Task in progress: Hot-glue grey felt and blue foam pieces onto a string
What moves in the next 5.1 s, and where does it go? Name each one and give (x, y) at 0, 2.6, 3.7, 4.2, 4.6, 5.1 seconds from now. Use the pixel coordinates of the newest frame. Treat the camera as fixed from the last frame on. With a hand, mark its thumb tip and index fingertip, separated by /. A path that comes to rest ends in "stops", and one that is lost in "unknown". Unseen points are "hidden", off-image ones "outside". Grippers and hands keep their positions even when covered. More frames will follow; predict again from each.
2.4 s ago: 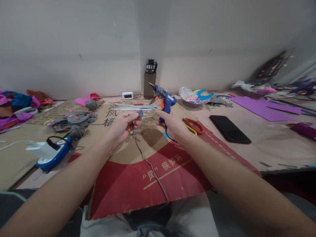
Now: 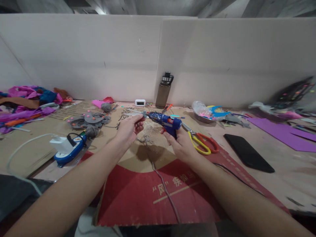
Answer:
blue hot glue gun: (167, 122) (169, 120) (172, 132) (172, 132) (172, 132) hidden
scissors with yellow and red handles: (197, 139) (197, 139) (193, 137) (190, 134) (181, 129) (165, 121)
small grey yarn ball: (145, 116) (141, 113) (140, 118) (139, 121) (143, 122) (143, 116)
left hand: (142, 115)/(142, 117) (139, 114)/(139, 115) (142, 118)/(138, 118) (139, 119)/(138, 119) (144, 122)/(141, 122) (142, 116)/(139, 116)
right hand: (164, 132)/(162, 126) (168, 128)/(166, 127) (195, 131)/(197, 131) (193, 133)/(193, 129) unknown

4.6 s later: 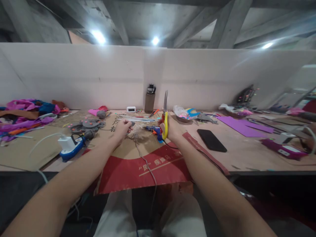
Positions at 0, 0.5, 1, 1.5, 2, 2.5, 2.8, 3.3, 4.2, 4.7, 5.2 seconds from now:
scissors with yellow and red handles: (162, 127) (146, 119) (146, 125) (146, 125) (145, 125) (146, 125) (147, 123) (146, 126) (146, 125) (147, 125) (147, 122)
left hand: (133, 123)/(131, 124) (131, 119)/(129, 119) (128, 119)/(127, 120) (129, 120)/(128, 120) (130, 121)/(129, 121) (130, 120)/(128, 120) (130, 120)/(128, 120) (131, 120)/(129, 121) (131, 121)/(129, 121) (131, 120)/(129, 121) (131, 117)/(128, 118)

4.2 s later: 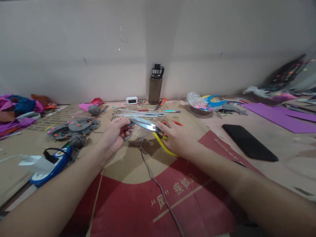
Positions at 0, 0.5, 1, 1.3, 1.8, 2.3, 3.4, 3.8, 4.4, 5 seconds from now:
right hand: (159, 134)/(155, 124) (160, 133)/(157, 125) (160, 135)/(155, 123) (157, 138)/(153, 126) (157, 138)/(154, 129) (158, 139)/(154, 132) (159, 140)/(155, 134) (159, 138)/(155, 134) (158, 137)/(155, 130) (160, 139)/(155, 130)

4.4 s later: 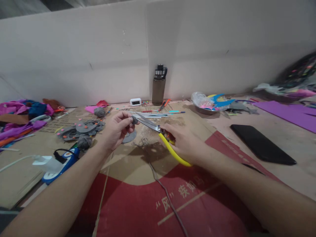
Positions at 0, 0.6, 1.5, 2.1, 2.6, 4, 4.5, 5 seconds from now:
left hand: (135, 119)/(131, 119) (136, 122)/(132, 120) (137, 121)/(132, 120) (138, 121)/(136, 119) (139, 122)/(140, 120) (138, 121)/(138, 117) (139, 123)/(137, 117) (137, 122)/(137, 115)
right hand: (162, 139)/(159, 131) (164, 140)/(159, 131) (162, 136)/(159, 131) (165, 138)/(159, 127) stops

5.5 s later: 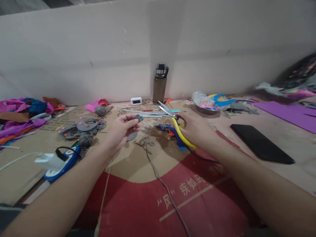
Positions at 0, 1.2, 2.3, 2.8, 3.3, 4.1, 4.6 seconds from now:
scissors with yellow and red handles: (175, 119) (187, 125) (198, 127) stops
small grey yarn ball: (140, 118) (146, 124) (158, 134) (152, 129) (156, 131) (159, 136) (154, 130)
left hand: (139, 120)/(137, 118) (147, 126)/(144, 123) (158, 136)/(155, 131) (153, 131)/(150, 128) (157, 133)/(154, 131) (160, 138)/(162, 138) (155, 132)/(152, 131)
right hand: (177, 124)/(175, 117) (185, 120)/(186, 117) (168, 130)/(166, 132) (163, 134)/(164, 139) (163, 134)/(162, 137) (161, 133)/(159, 135) (167, 127)/(170, 135)

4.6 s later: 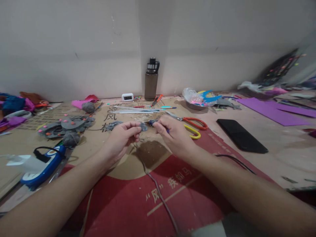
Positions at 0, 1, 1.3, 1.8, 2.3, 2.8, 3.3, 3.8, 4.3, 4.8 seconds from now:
left hand: (144, 129)/(141, 127) (148, 133)/(144, 131) (147, 132)/(143, 129) (149, 133)/(144, 130) (146, 130)/(141, 127) (143, 129)/(138, 127) (144, 128)/(138, 126) (142, 127)/(137, 125) stops
right hand: (155, 123)/(158, 131) (151, 128)/(151, 131) (152, 132)/(152, 133) (153, 133)/(152, 136) (158, 126)/(163, 130) (163, 129)/(165, 123) (158, 128)/(164, 126) (154, 129)/(158, 127) (153, 130)/(158, 129) (154, 128)/(159, 126)

